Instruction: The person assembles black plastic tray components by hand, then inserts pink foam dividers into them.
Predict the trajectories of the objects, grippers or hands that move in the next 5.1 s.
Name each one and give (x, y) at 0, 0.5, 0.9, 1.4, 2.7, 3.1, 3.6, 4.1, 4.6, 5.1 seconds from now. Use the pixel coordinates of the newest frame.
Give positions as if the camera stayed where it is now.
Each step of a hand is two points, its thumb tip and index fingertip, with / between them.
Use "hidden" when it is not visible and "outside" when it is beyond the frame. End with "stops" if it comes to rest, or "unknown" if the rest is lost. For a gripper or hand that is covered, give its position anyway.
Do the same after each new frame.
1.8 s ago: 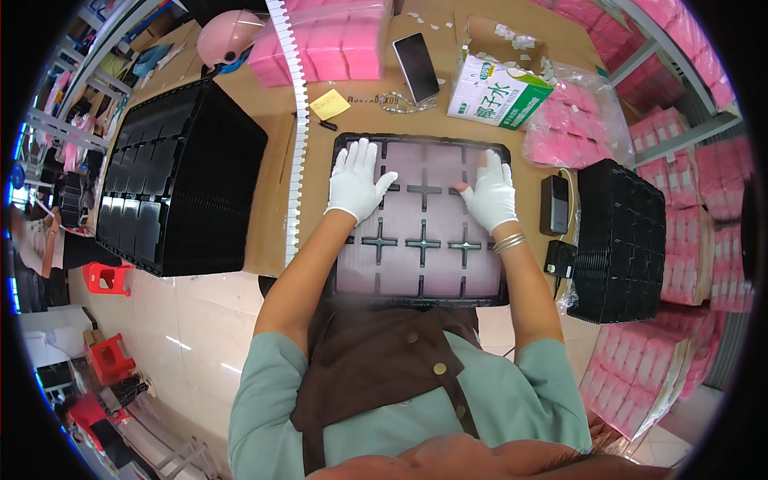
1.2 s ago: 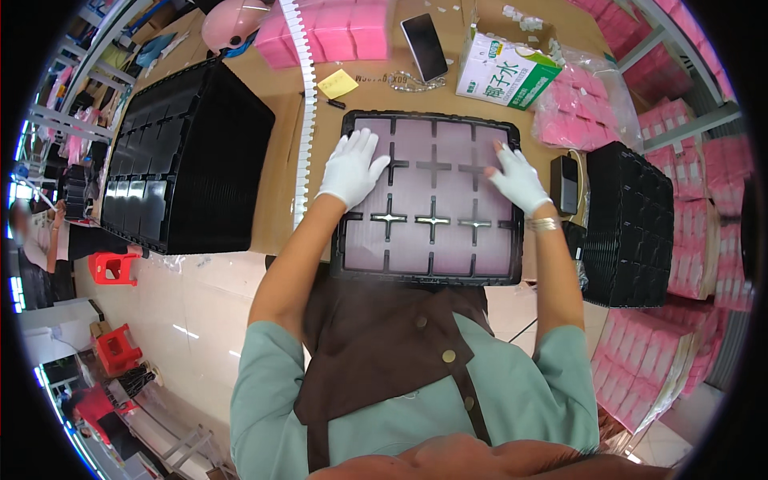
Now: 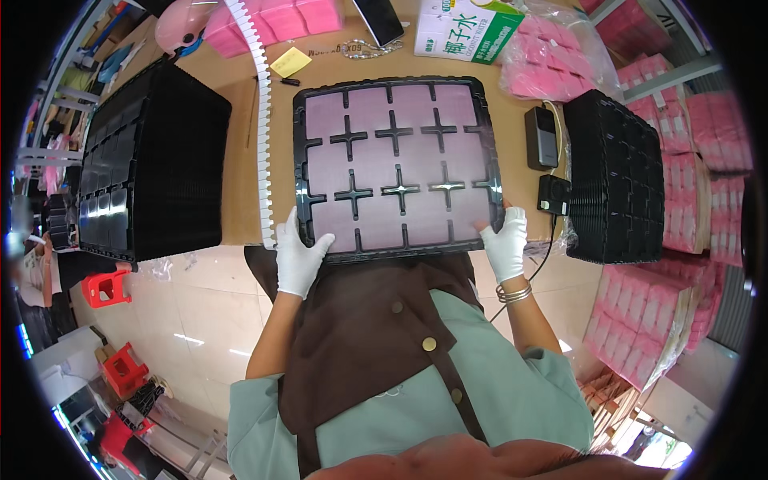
black plastic tray with pink foam: (397, 164) (188, 113) (70, 146) (108, 171) (112, 183) stops
long white strip of adhesive tabs: (264, 114) (264, 114) (264, 114) (264, 114) (233, 125) (224, 131) (229, 121) (209, 124) (220, 131) (237, 133)
small white adhesive tab: hidden hidden hidden hidden hidden hidden (312, 221) (332, 110) (318, 111) (318, 111)
left hand: (327, 238)/(295, 209) (109, 320)/(109, 292) (94, 245)/(82, 236) (151, 218)/(147, 206) (273, 207)/(284, 201) (279, 207)/(289, 201) (272, 206)/(282, 201) (253, 223)/(263, 217) (270, 213)/(280, 209) (268, 203)/(277, 194)
right hand: (478, 222)/(501, 204) (472, 212)/(497, 143) (394, 219)/(390, 209) (391, 217)/(389, 210) (304, 235)/(306, 230) (312, 228)/(313, 223) (319, 214)/(318, 210) (335, 105)/(334, 91) (295, 218)/(298, 213) (326, 222)/(322, 214)

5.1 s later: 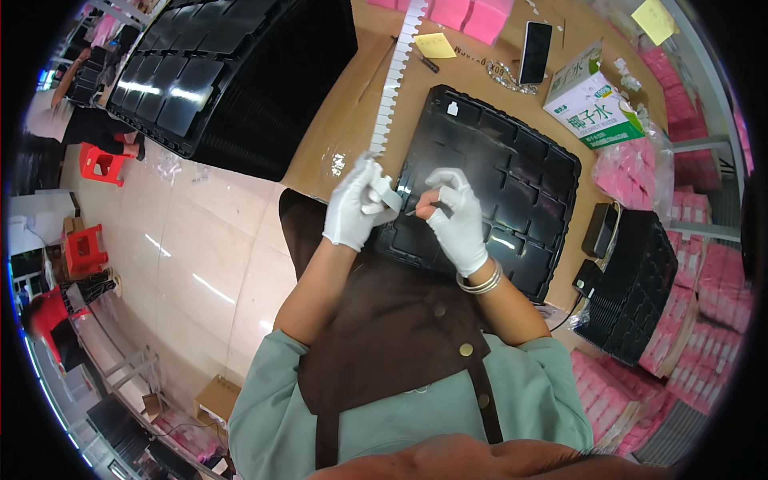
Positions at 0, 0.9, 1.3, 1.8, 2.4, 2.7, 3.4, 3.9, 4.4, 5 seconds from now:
long white strip of adhesive tabs: (392, 84) (416, 88) (398, 76) (427, 86) (404, 87) (412, 87) (408, 91) (406, 89) (411, 74) (403, 75)
left hand: (364, 166)/(375, 162) (394, 177)/(406, 182) (382, 173)/(390, 174) (419, 190)/(423, 191) (397, 184)/(397, 182) (404, 190)/(404, 192) (401, 190)/(403, 190) (399, 189)/(401, 189) (402, 191)/(404, 196) (400, 190)/(403, 196)
right hand: (419, 215)/(422, 206) (421, 219)/(425, 215) (564, 169)/(566, 167) (458, 198)/(461, 189) (550, 241)/(554, 239) (535, 275)/(538, 274) (539, 280)/(541, 275) (546, 273)/(550, 266) (558, 166)/(559, 163) (570, 156)/(571, 158)

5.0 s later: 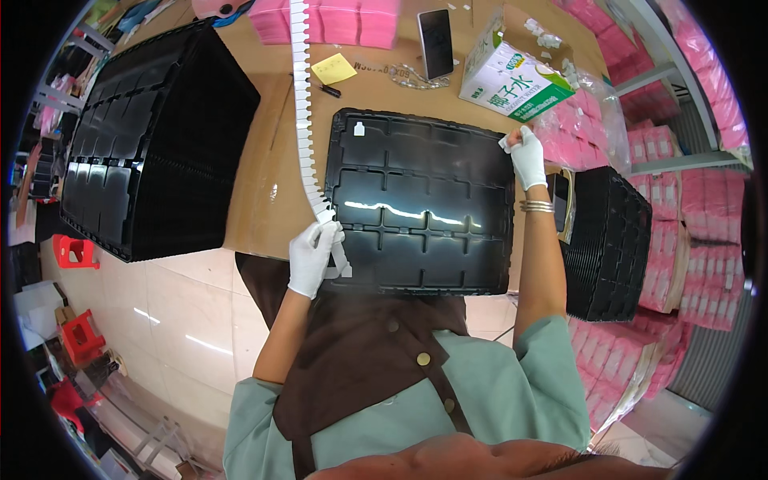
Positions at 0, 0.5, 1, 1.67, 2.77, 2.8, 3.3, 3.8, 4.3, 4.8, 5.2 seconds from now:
pink foam divider sheet: hidden hidden hidden hidden hidden hidden hidden (572, 125) (554, 140) (422, 185) (420, 195)
long white strip of adhesive tabs: (302, 114) (269, 126) (258, 130) (304, 83) stops
left hand: (332, 225)/(338, 229) (295, 240)/(301, 243) (302, 211)/(303, 215) (292, 204)/(284, 192) (282, 203)/(279, 191) (281, 203)/(279, 192) (279, 204)/(278, 193) (269, 207)/(269, 197) (363, 224)/(388, 219) (361, 195)/(366, 195) (350, 242)/(323, 208)
right hand: (505, 137)/(506, 140) (369, 125)/(371, 126) (378, 125)/(375, 125) (363, 265)/(359, 265) (362, 259)/(360, 263) (363, 255)/(362, 260) (559, 59)/(557, 61) (555, 142)/(553, 138) (556, 161)/(550, 158) (502, 211)/(526, 195) (489, 244)/(490, 241)

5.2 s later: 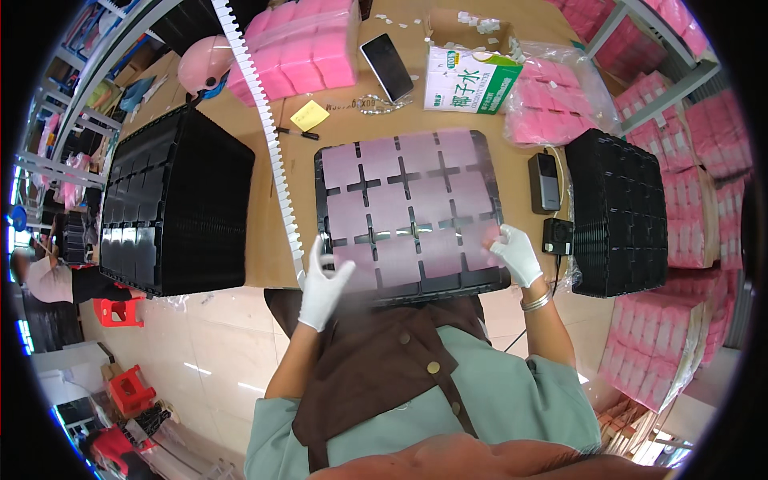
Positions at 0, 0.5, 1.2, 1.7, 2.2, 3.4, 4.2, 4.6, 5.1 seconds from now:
black plastic tray: (410, 216) (410, 216) (410, 216) (410, 216) (410, 216) (413, 215) (403, 203) (46, 248) (126, 207)
pink foam divider sheet: (410, 210) (411, 217) (411, 215) (411, 215) (411, 215) (413, 215) (405, 201) (47, 246) hidden
left hand: (348, 264)/(322, 239) (348, 285)/(324, 257) (395, 192)/(382, 162) (358, 191)/(346, 172) (363, 225)/(353, 194) (353, 288)/(322, 260) (306, 283)/(293, 261) (99, 386)/(91, 383) (165, 245)/(160, 232)
right hand: (484, 241)/(486, 238) (488, 256)/(491, 256) (435, 176)/(457, 144) (448, 200)/(468, 163) (466, 206)/(472, 175) (490, 264)/(513, 238) (497, 258)/(532, 229) (421, 244)/(427, 219) (396, 262)/(396, 252)

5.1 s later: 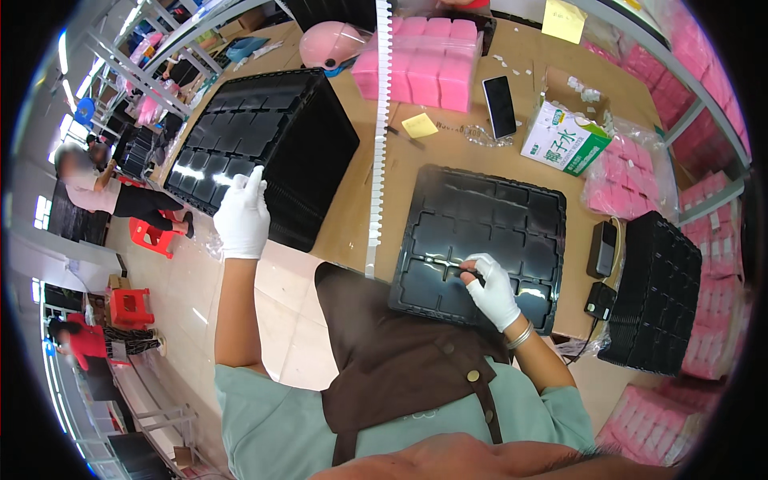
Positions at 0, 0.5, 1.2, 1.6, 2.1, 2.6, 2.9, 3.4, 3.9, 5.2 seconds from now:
long white strip of adhesive tabs: (382, 132) (382, 132) (358, 171) (367, 165) (339, 168) (357, 168) (368, 169) (350, 182) (382, 169) (385, 168)
left hand: (258, 184)/(257, 171) (359, 209)/(349, 197) (371, 256)/(376, 250) (372, 242)/(384, 241) (356, 241)/(365, 242) (369, 242)/(378, 242) (378, 238)/(388, 238) (373, 244)/(382, 246) (389, 235)/(399, 231) (400, 241)/(409, 241)
right hand: (464, 277)/(466, 268) (448, 261)/(448, 254) (395, 266)/(397, 261) (398, 269)/(400, 265) (447, 181)/(449, 176) (392, 257)/(396, 252) (401, 263)/(404, 260) (420, 287)/(421, 278) (418, 269)/(420, 264) (422, 265)/(425, 262)

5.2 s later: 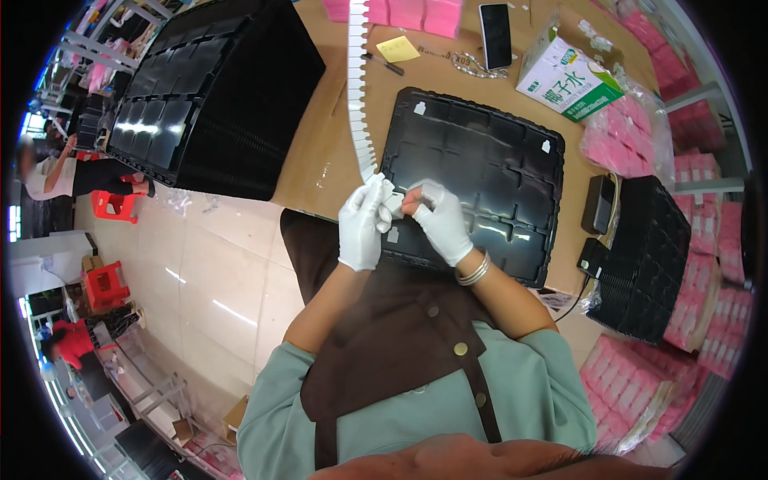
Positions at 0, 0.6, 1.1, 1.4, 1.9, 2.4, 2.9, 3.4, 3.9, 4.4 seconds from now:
long white strip of adhesive tabs: (356, 96) (377, 90) (372, 91) (369, 86) (369, 73) (370, 75) (381, 84) (338, 85) (352, 106) (352, 106)
left hand: (375, 184)/(385, 183) (382, 176)/(387, 183) (379, 178)/(384, 180) (376, 177)/(381, 178) (378, 181)/(383, 184) (379, 182)/(384, 183) (360, 187)/(369, 194) (342, 168)/(334, 160) (390, 191)/(393, 184) (390, 190)/(393, 183)
right hand: (402, 211)/(405, 207) (531, 263)/(530, 259) (533, 267)/(534, 263) (547, 232)/(547, 228) (547, 150)/(547, 147) (553, 143)/(552, 141) (428, 110)/(428, 109) (423, 110)/(428, 109) (427, 181)/(423, 182) (405, 240)/(403, 239)

